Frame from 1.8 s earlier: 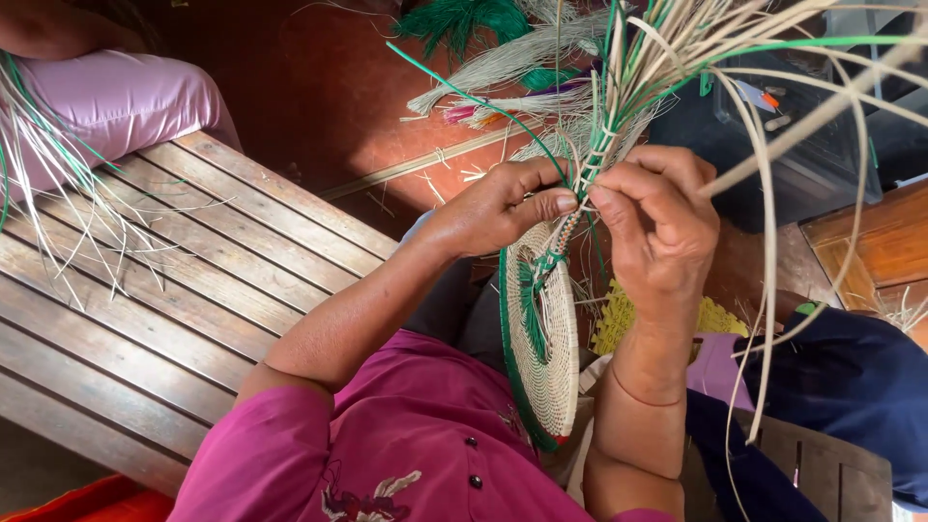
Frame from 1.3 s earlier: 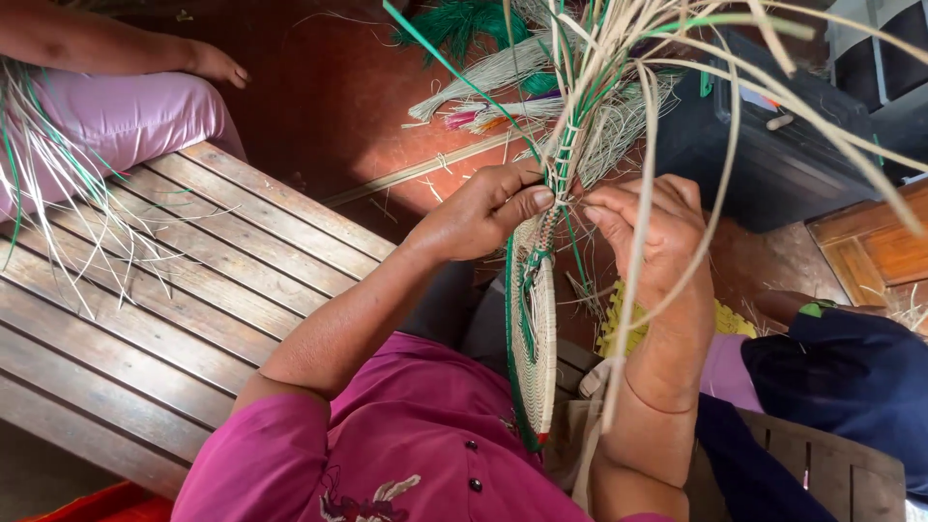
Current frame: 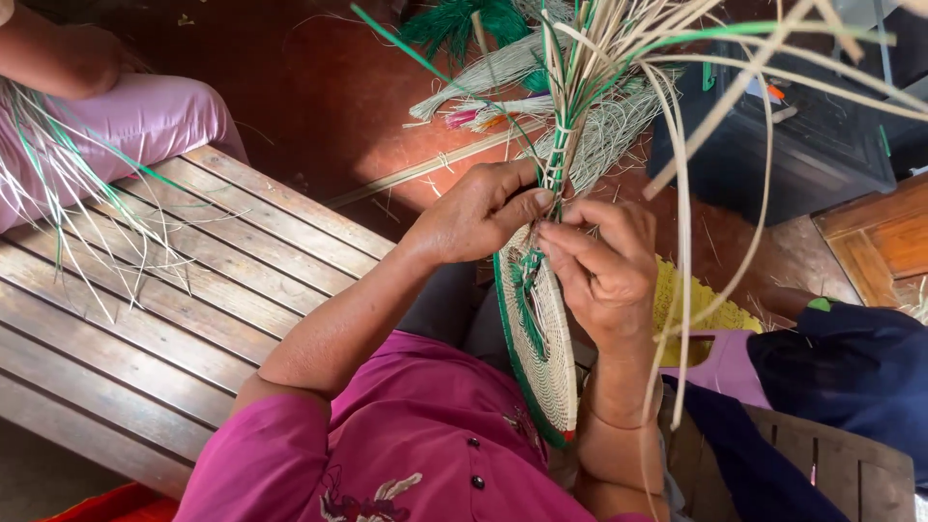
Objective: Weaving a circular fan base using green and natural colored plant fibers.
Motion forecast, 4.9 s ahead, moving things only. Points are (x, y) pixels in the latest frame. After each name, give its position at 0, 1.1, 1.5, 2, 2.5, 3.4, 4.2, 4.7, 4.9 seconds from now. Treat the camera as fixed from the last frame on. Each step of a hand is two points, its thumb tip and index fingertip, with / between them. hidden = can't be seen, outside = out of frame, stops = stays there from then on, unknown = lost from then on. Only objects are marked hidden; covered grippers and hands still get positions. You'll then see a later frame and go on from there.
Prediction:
left hand: (551, 198)/(543, 208) (583, 187)/(610, 181) (582, 216)/(612, 212) (572, 197)/(583, 188) (578, 193)/(583, 210) (586, 208)/(613, 189) (594, 222)/(610, 221) (584, 214)/(605, 222) (579, 214)/(582, 226)
right hand: (543, 236)/(537, 228) (603, 213)/(608, 190) (602, 185)/(616, 203) (567, 214)/(579, 187) (597, 224)/(597, 219) (629, 222)/(617, 215) (584, 250)/(589, 228) (601, 220)/(593, 214) (619, 216)/(620, 208)

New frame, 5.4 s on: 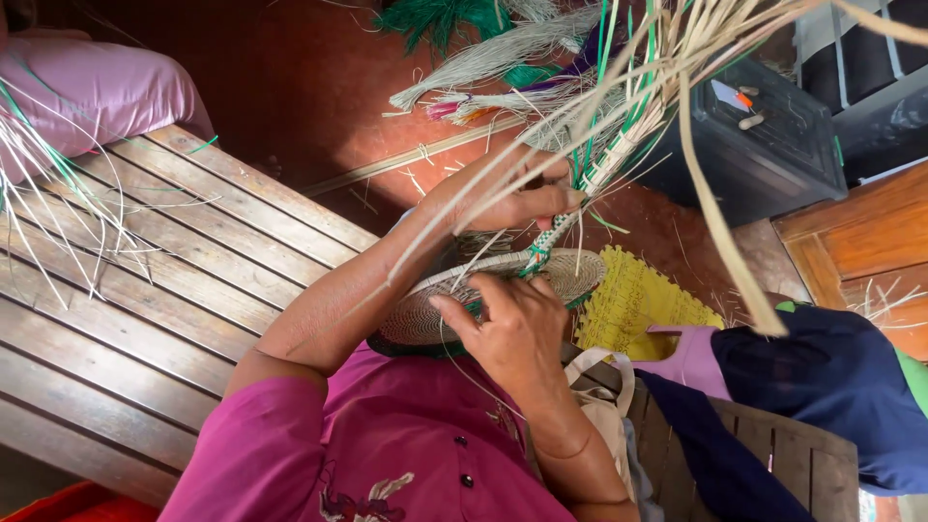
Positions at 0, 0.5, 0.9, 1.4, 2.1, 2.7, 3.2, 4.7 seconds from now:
woven green and natural fiber fan: (519, 273) (521, 283) (525, 286) (523, 291) (528, 298) (515, 291) (510, 288) (502, 287)
left hand: (574, 198)/(557, 215) (561, 206)/(540, 218) (559, 209)/(514, 217) (553, 218)/(553, 224) (558, 234)/(577, 221) (551, 208)/(545, 211) (548, 199)/(539, 212) (547, 211)/(537, 224)
right hand: (431, 302)/(470, 283) (717, 344)/(703, 323) (639, 231)/(639, 188) (582, 240)/(588, 234) (596, 207)/(605, 216) (544, 225)/(563, 200) (542, 224)/(539, 219) (531, 232)/(530, 226)

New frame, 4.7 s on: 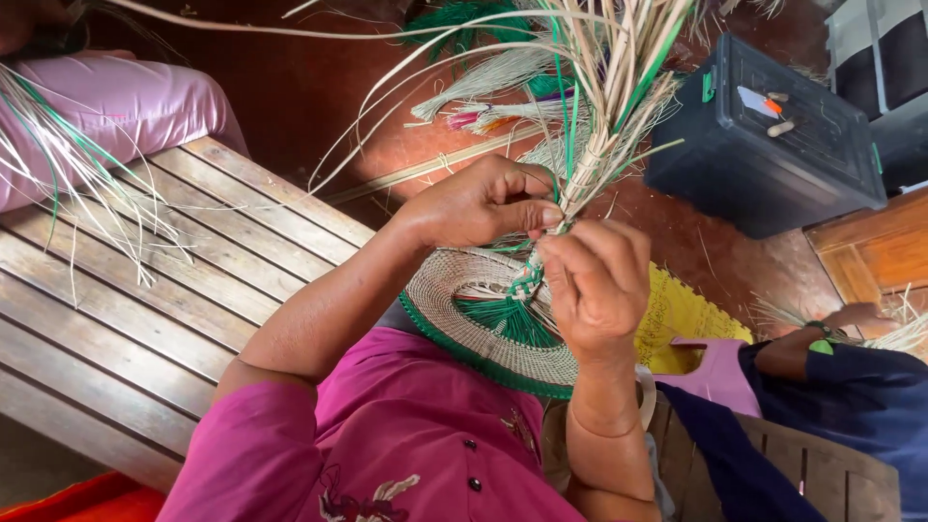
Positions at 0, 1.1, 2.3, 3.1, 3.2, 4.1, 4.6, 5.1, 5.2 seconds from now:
woven green and natural fiber fan: (516, 294) (508, 291) (499, 300) (510, 274) (510, 273) (510, 280) (516, 286) (508, 284) (508, 285)
left hand: (561, 219)/(552, 233) (537, 211)/(545, 219) (520, 225)/(514, 229) (549, 179)/(586, 151) (554, 179)/(597, 159) (552, 198)/(575, 183) (565, 207)/(552, 213) (557, 187)/(543, 205) (568, 188)/(546, 206)
right hand: (545, 240)/(543, 234) (564, 220)/(563, 196) (522, 247)/(512, 246) (585, 205)/(591, 175) (576, 216)/(579, 200) (543, 200)/(544, 191) (570, 197)/(565, 189) (538, 219)/(530, 222) (529, 224)/(524, 225)

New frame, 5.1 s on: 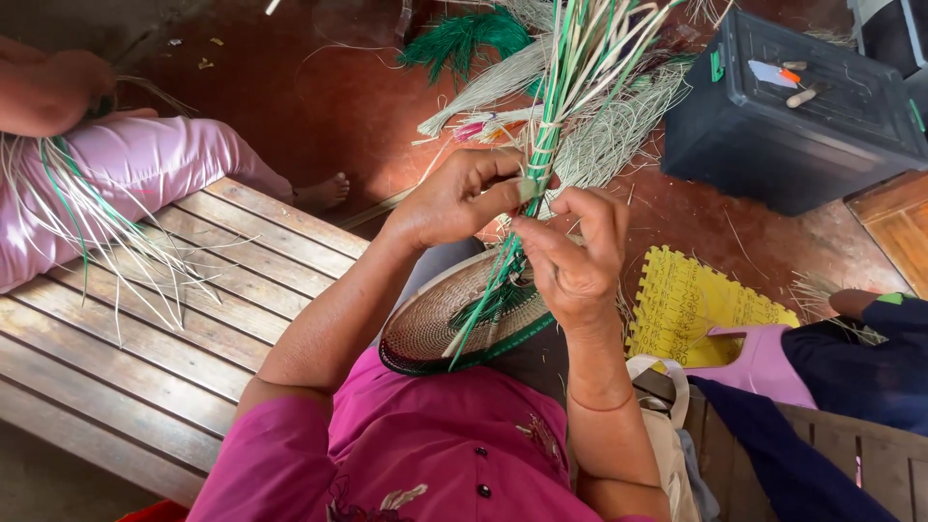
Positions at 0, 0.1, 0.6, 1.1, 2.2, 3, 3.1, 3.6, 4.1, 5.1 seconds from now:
woven green and natural fiber fan: (499, 287) (497, 287) (505, 302) (504, 302) (502, 304) (503, 303) (501, 302) (508, 299) (513, 299) (498, 300)
left hand: (536, 186)/(526, 206) (543, 187)/(525, 206) (542, 214)/(522, 237) (541, 214)/(530, 234) (546, 226)/(538, 239) (542, 219)/(528, 227) (537, 223)/(531, 225) (545, 224)/(542, 206) (519, 209)/(470, 221) (523, 218)/(529, 206)
right hand: (523, 220)/(513, 224) (515, 225)/(508, 228) (533, 229)/(557, 204) (545, 251)/(536, 247) (549, 243)/(546, 231) (552, 220)/(567, 192) (544, 225)/(551, 212) (576, 218)/(558, 220) (568, 236)/(564, 198) (511, 208)/(522, 201)

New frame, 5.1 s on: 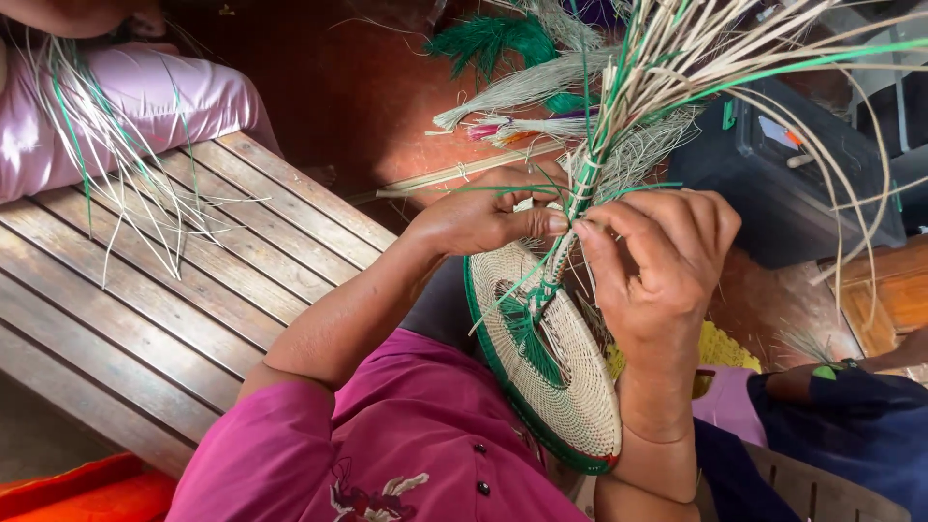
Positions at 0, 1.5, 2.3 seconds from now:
left hand: (575, 228)/(581, 217) (564, 222)/(550, 229) (560, 228)/(524, 244)
right hand: (576, 217)/(587, 212) (606, 211)/(609, 196) (543, 272)/(564, 244)

